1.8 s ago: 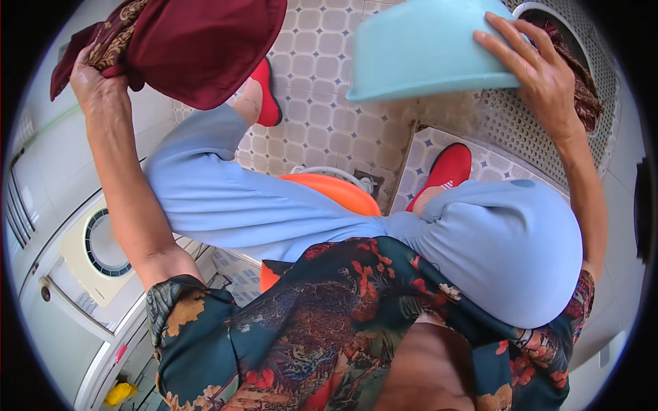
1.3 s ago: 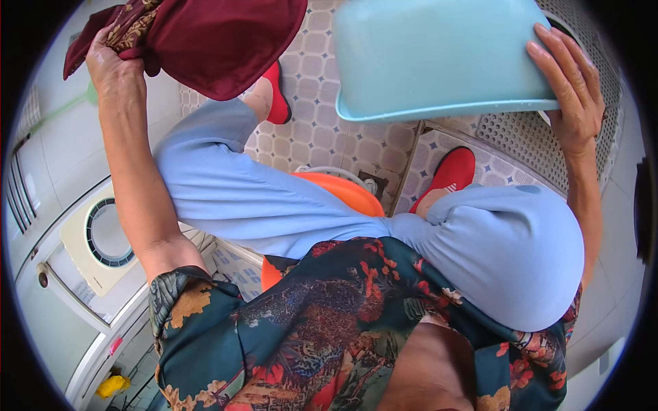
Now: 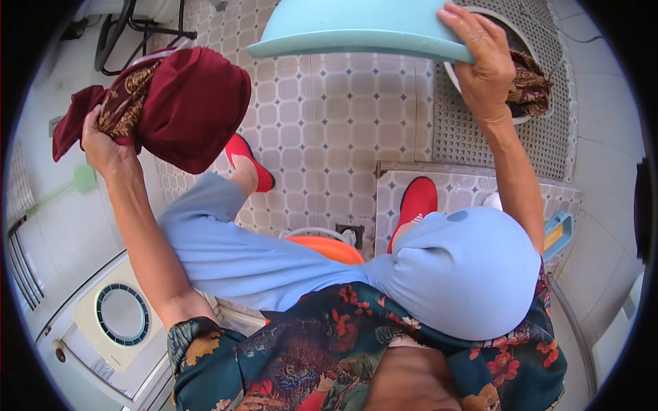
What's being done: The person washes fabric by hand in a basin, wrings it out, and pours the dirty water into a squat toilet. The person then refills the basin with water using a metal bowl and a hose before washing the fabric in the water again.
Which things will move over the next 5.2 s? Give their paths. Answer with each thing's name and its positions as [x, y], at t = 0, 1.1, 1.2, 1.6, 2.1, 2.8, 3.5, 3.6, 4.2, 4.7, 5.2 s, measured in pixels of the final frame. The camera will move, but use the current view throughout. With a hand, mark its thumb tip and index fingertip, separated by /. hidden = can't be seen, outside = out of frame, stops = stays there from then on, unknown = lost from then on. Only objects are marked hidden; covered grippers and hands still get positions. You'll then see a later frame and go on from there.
light blue plastic basin: [362, 25] [335, 83] [338, 83] [346, 82] stops
maroon garment with gold patterned trim: [164, 106] [236, 104] [243, 108] [257, 98] [441, 113] [475, 96] [318, 82] [301, 84] [224, 84] [202, 108] [180, 135]
wet brown and maroon patterned garment: [526, 84] [526, 84] [526, 84] [526, 84] [526, 84] [526, 84] [526, 84] [526, 84] [500, 67] [493, 54] [516, 50]
left hand: [95, 109]/[101, 101] [147, 86]/[163, 74] [156, 85]/[172, 74] [172, 74]/[188, 64] [412, 60]/[428, 64] [479, 159]/[443, 77] [298, 104]/[307, 73] [276, 108]/[283, 77] [172, 97]/[195, 74] unknown
right hand: [453, 40]/[446, 15] [402, 98]/[409, 92] [406, 98]/[419, 87] [364, 145]/[380, 91] [426, 147]/[466, 92] [460, 128]/[503, 88] [426, 75]/[429, 54] [454, 89]/[467, 71] [471, 81]/[487, 43] [494, 53]/[492, 54] [563, 70]/[536, 46]

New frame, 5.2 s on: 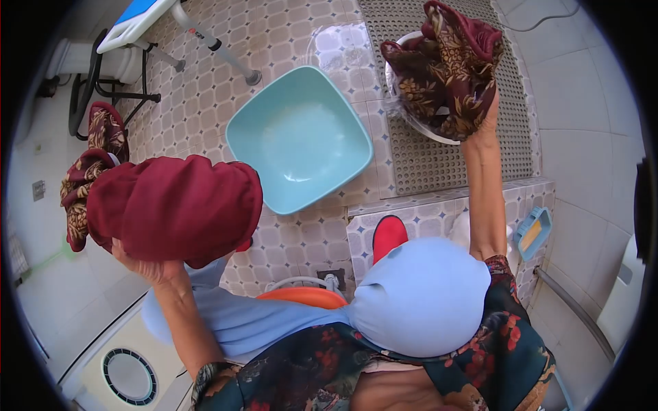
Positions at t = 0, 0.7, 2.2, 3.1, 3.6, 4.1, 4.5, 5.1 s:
maroon garment with gold patterned trim: [159, 206] [153, 208] [184, 199] [190, 200] [192, 199] [195, 198] [190, 193] [180, 197]
wet brown and maroon patterned garment: [447, 72] [312, 142] [309, 150] stops
stainless steel bowl: [437, 90] [437, 90] [437, 90] [437, 90] [439, 88] [451, 136] [442, 158] [401, 120]
chrome shower head with hose: hidden [417, 103] [410, 88] [286, 104] stops
left hand: [112, 238]/[120, 205] [108, 245]/[118, 210] [135, 229]/[148, 196] [138, 231]/[153, 195] [141, 225]/[153, 195] [146, 221]/[158, 197] [140, 221]/[148, 200] [132, 226]/[139, 203]
right hand: [494, 75]/[468, 60] [303, 140]/[308, 129] [416, 100]/[414, 96] [459, 124]/[480, 117] [453, 131]/[455, 128] [472, 184]/[472, 176] [480, 211]/[481, 202] [462, 146]/[458, 137]

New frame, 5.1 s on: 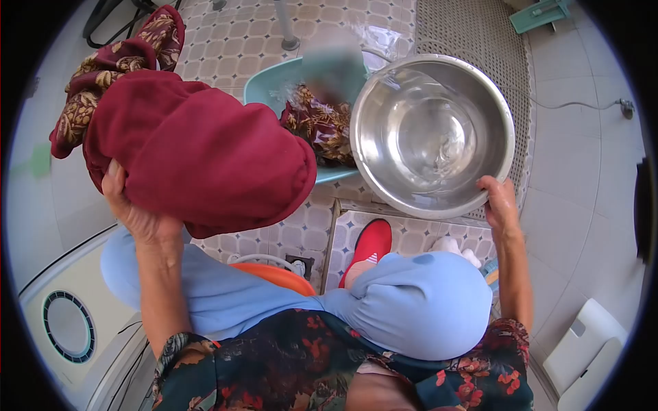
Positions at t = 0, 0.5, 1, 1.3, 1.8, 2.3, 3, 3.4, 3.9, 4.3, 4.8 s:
maroon garment with gold patterned trim: [180, 142] [183, 139] [185, 143] [192, 147] [190, 154] [183, 143] [190, 143] [179, 159] [80, 150] [118, 127] [100, 139]
stainless steel bowl: [432, 136] [400, 97] [483, 101] [484, 150] stops
left hand: [109, 167]/[125, 137] [111, 156]/[127, 126] [111, 165]/[129, 133] [118, 170]/[137, 135] [130, 173]/[144, 138] [123, 151]/[134, 123] [124, 133]/[129, 100] [115, 144]/[116, 115] unknown
right hand: [480, 182]/[478, 172] [464, 118]/[465, 89] [523, 156]/[531, 146] [497, 192]/[498, 189] [479, 184]/[477, 186] [434, 187]/[435, 172] [392, 199]/[384, 189] [375, 189]/[367, 180] [380, 184]/[371, 178] [379, 208]/[368, 202] [417, 195]/[404, 188]

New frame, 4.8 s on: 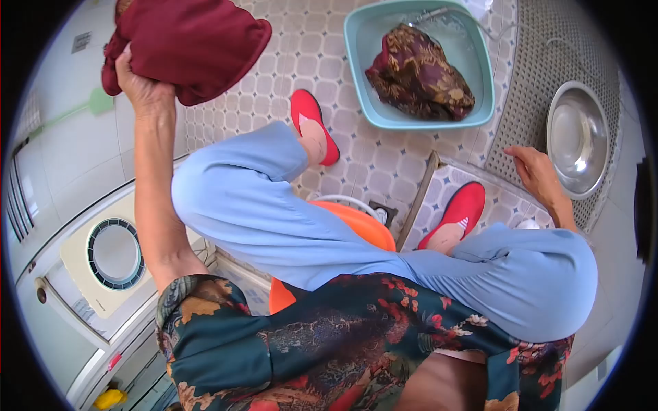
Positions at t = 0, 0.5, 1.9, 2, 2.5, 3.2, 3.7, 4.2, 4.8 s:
maroon garment with gold patterned trim: [185, 47] [134, 76] [278, 90] [280, 89] [282, 91] [279, 84] stops
wet brown and maroon patterned garment: [418, 75] [418, 75] [420, 72] [420, 71] [422, 70] [410, 58] [424, 73] [421, 73] [427, 68]
left hand: [129, 47]/[137, 33] [92, 88]/[100, 71] [273, 97]/[274, 87] [274, 96]/[272, 87] [274, 93]/[249, 89] [396, 21]/[419, 31] [413, 54]/[411, 57] [413, 51]/[406, 37] [404, 44]/[401, 35]
right hand: [522, 162]/[511, 152] [593, 155]/[586, 138] [393, 87]/[396, 53] unknown

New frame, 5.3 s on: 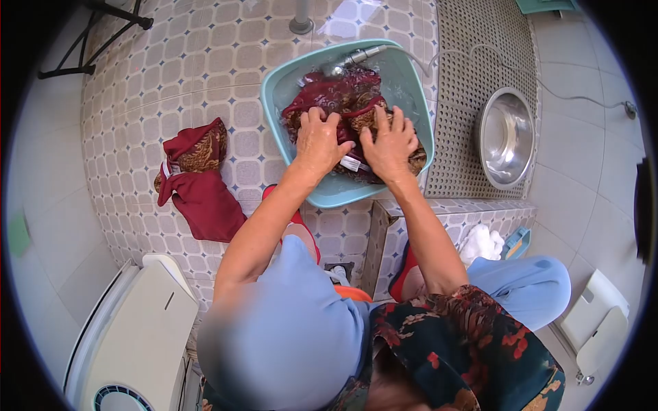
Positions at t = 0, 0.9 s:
left hand: [351, 143]/[339, 118] [319, 110]/[299, 92]
right hand: [365, 132]/[381, 110] [359, 102]/[373, 85]

